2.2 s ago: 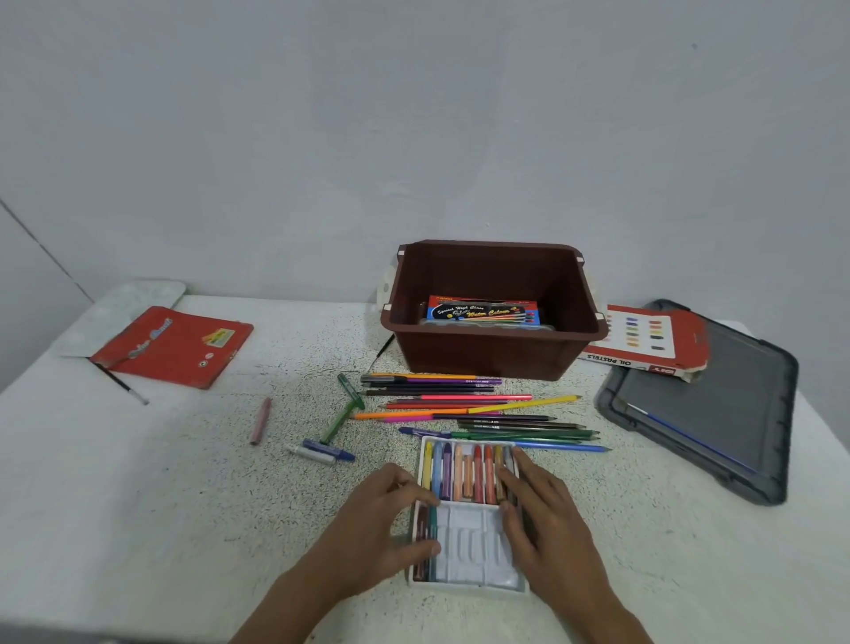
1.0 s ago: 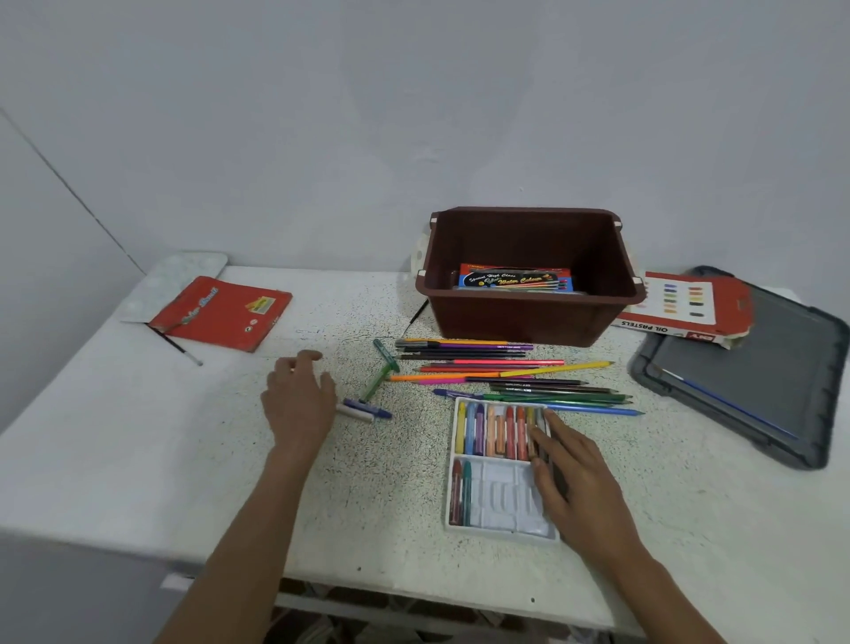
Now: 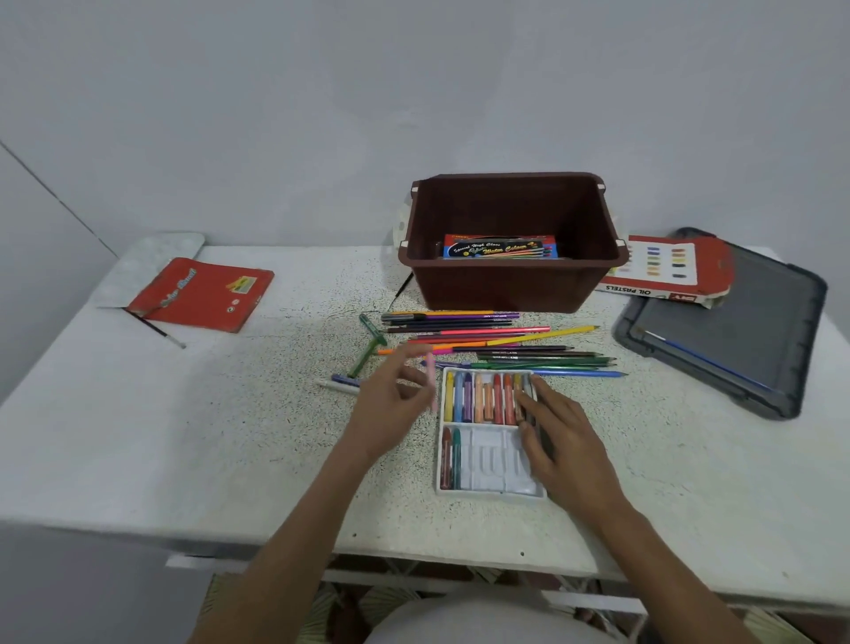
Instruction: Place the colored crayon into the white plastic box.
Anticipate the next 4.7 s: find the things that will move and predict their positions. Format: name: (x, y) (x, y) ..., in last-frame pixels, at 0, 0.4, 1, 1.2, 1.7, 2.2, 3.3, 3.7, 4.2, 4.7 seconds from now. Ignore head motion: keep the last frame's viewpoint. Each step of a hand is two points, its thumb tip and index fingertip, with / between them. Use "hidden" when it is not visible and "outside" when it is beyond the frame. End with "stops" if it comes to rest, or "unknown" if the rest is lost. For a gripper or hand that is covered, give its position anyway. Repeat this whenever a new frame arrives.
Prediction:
pink crayon: (432, 378) (471, 432) (468, 460) stops
light green crayon: (364, 359) (364, 359) (364, 359) (364, 359) (368, 349) (363, 339) (479, 456) stops
left hand: (430, 387)/(432, 350) (472, 448)/(477, 411) (472, 451)/(434, 378) (473, 451)/(433, 374) (369, 350)/(361, 335) (363, 340)/(355, 321) (485, 453)/(481, 419) (482, 452)/(457, 394) (394, 362)/(402, 348) (362, 328)/(373, 319)

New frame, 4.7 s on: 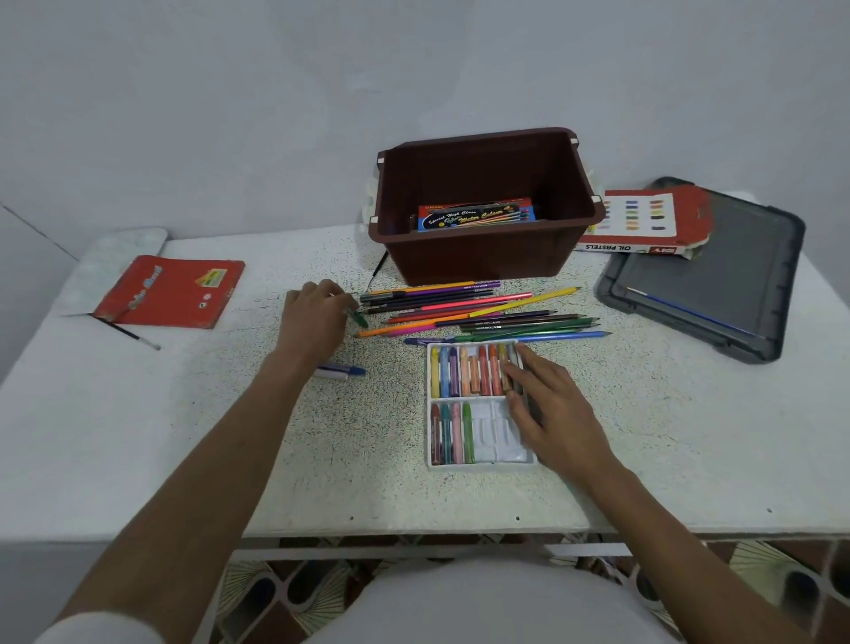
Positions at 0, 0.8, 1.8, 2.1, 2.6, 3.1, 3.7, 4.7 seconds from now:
dark green crayon: (356, 316) (411, 323) (479, 433) stops
black crayon: hidden hidden hidden hidden hidden hidden (438, 317) (492, 428)
left hand: (341, 311)/(352, 301) (410, 340)/(408, 320) (486, 418)/(465, 359) (485, 420)/(458, 355) (390, 314)/(388, 297) (379, 294)/(376, 288) (440, 335)/(435, 300) (493, 423)/(468, 358)

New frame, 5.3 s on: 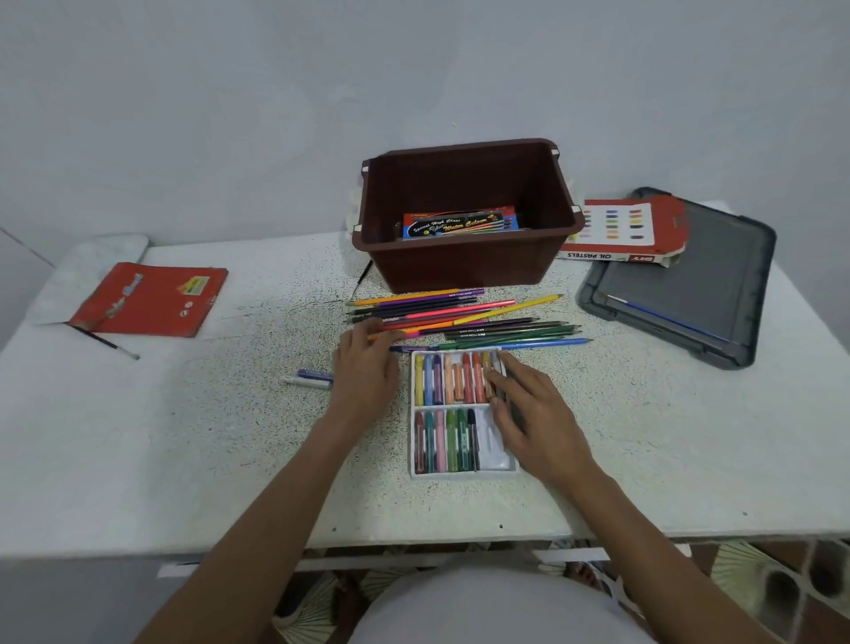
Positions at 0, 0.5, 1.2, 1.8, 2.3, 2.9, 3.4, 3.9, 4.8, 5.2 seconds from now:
purple crayon: (410, 349) (406, 348) (478, 417) (487, 437) stops
blue crayon: (316, 376) (316, 376) (316, 376) (316, 376) (316, 376) (329, 377) (337, 365) (435, 367) (500, 435) (498, 441)
left hand: (390, 355)/(398, 333) (400, 350)/(398, 340) (474, 411)/(479, 388) (487, 426)/(483, 393) (485, 421)/(463, 364) (344, 380)/(340, 356) (347, 366)/(346, 358) (428, 361)/(429, 341) (503, 428)/(485, 381) (498, 425)/(467, 363)
right hand: (496, 401)/(490, 368) (495, 400)/(490, 368) (504, 394)/(498, 366) (503, 397)/(498, 367) (504, 399)/(499, 369) (504, 398)/(498, 369) (503, 399)/(498, 370) (504, 395)/(500, 365) (513, 393)/(504, 365) (513, 392)/(503, 364)

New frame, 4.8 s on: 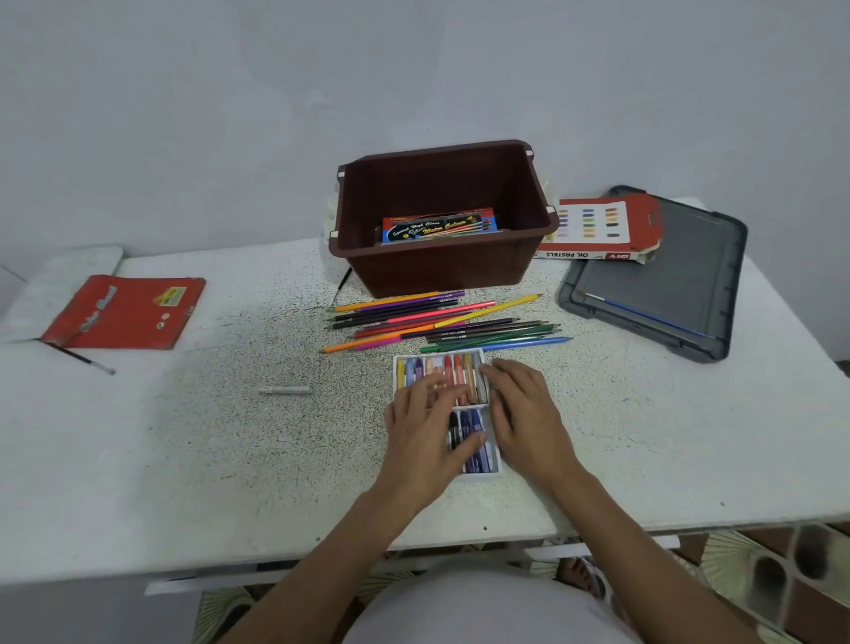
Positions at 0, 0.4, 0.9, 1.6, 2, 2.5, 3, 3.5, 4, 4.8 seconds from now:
white crayon: (286, 390) (286, 390) (286, 390) (298, 384) (400, 392) (481, 424) (490, 439) stops
left hand: (485, 430)/(466, 384) (480, 428)/(448, 367) (339, 392)/(341, 372) (308, 386)/(305, 379) (406, 396)/(405, 384) (486, 428)/(486, 400) (494, 429)/(493, 398) (493, 426)/(470, 356) (488, 437)/(449, 364) (441, 420)/(430, 364)
right hand: (495, 395)/(485, 367) (494, 395)/(484, 367) (495, 394)/(486, 368) (495, 395)/(485, 368) (494, 394)/(485, 368) (500, 394)/(487, 367) (498, 399)/(487, 367) (500, 398)/(487, 366) (498, 395)/(485, 366) (468, 411)/(466, 366)

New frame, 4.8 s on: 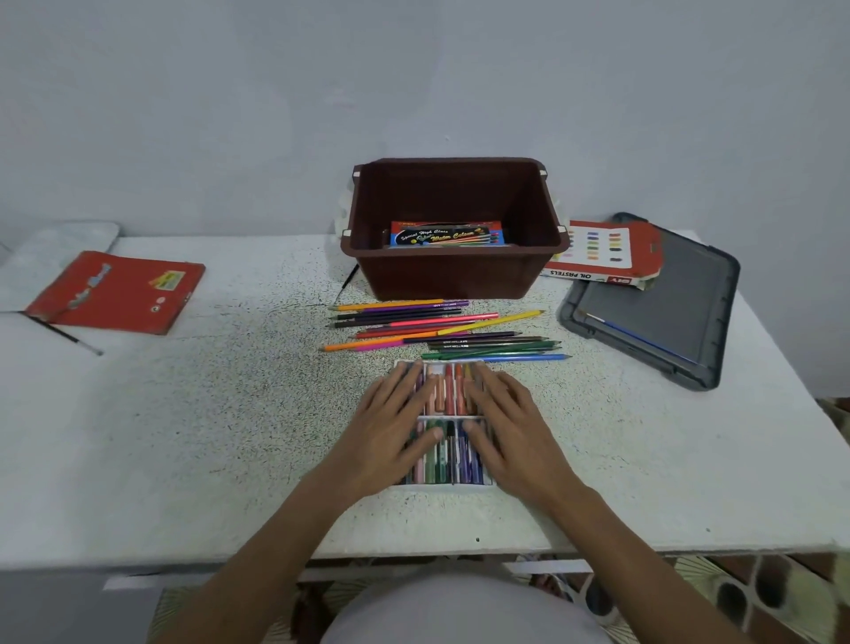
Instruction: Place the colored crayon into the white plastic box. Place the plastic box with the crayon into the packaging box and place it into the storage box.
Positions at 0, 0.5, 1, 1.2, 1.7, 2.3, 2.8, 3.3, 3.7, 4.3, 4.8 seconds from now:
red and white oil pastels packaging box: (598, 251) (598, 251) (598, 251) (598, 251) (598, 251) (610, 243) (604, 247) (654, 277) (597, 330) (439, 347) (433, 368)
left hand: (441, 427)/(433, 371) (432, 431)/(428, 374) (419, 434)/(419, 378) (421, 435)/(420, 380) (521, 355)/(515, 325) (606, 232)/(564, 221) (593, 235)/(553, 234) (608, 269)/(582, 255) (529, 312)/(530, 305) (352, 357)/(357, 335) (349, 380)/(361, 374)
right hand: (468, 420)/(468, 376) (461, 433)/(458, 381) (442, 443)/(435, 384) (442, 443)/(432, 385) (573, 360)/(564, 315) (671, 249)/(671, 233) (648, 255)/(658, 244) (726, 263)/(733, 242) (688, 313)/(676, 310) (525, 342)/(506, 341) (532, 381)/(502, 370)

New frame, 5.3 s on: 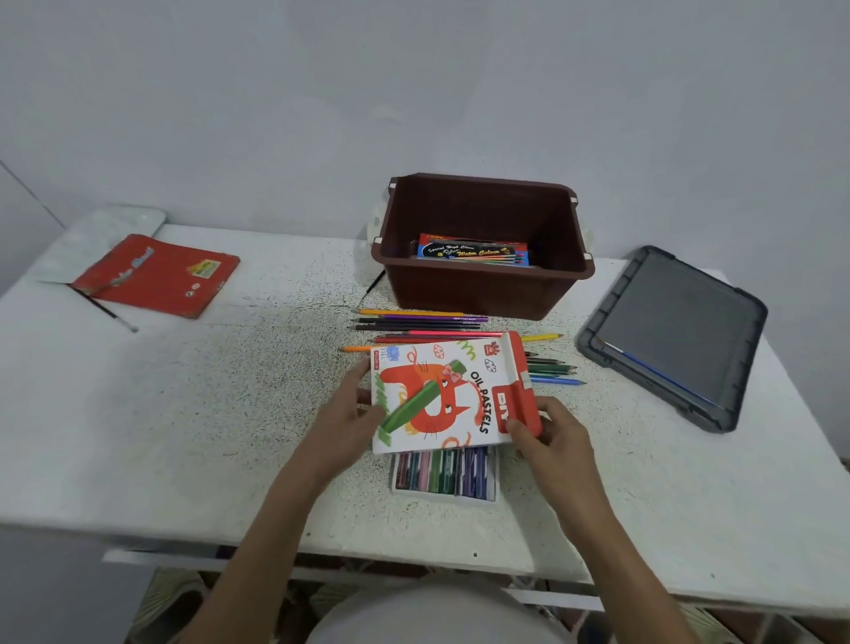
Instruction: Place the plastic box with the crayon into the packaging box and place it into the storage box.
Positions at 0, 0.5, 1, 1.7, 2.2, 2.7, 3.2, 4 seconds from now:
pink crayon: (425, 471) (425, 471) (425, 471) (425, 471) (425, 471) (425, 471) (425, 471) (482, 417)
light green crayon: (436, 471) (436, 471) (436, 471) (436, 471) (436, 471) (436, 471) (436, 471) (487, 427)
dark green crayon: (446, 471) (446, 471) (446, 471) (446, 471) (446, 471) (446, 471) (446, 471) (493, 436)
black crayon: (457, 471) (457, 471) (457, 471) (457, 471) (457, 471) (457, 471) (457, 471) (499, 446)
purple crayon: (469, 471) (469, 471) (469, 471) (469, 471) (469, 471) (469, 471) (469, 471) (504, 457)
blue crayon: (481, 471) (481, 471) (481, 471) (481, 471) (481, 471) (481, 471) (481, 471) (509, 466)
white crayon: (491, 474) (491, 474) (491, 474) (491, 474) (491, 474) (491, 474) (491, 474) (512, 477)
white plastic crayon tray: (445, 462) (445, 462) (445, 462) (445, 462) (445, 437) (444, 437) (439, 429) (524, 431)
red and white oil pastels packaging box: (449, 393) (443, 415) (436, 412) (314, 411) (294, 429) (295, 433) (294, 432) (359, 425)
left hand: (382, 402)/(381, 356) (438, 466)/(435, 356) (453, 474)/(475, 360) (341, 457)/(340, 360) (325, 472)/(318, 377) (326, 478)/(320, 384) (326, 477)/(321, 383) (373, 483)/(394, 386)
right hand: (507, 417)/(509, 404) (499, 421)/(501, 395) (511, 419)/(479, 407) (481, 427)/(423, 400) (474, 439)/(383, 441) (493, 453)/(386, 422) (487, 449)/(386, 408) (528, 486)/(475, 387)

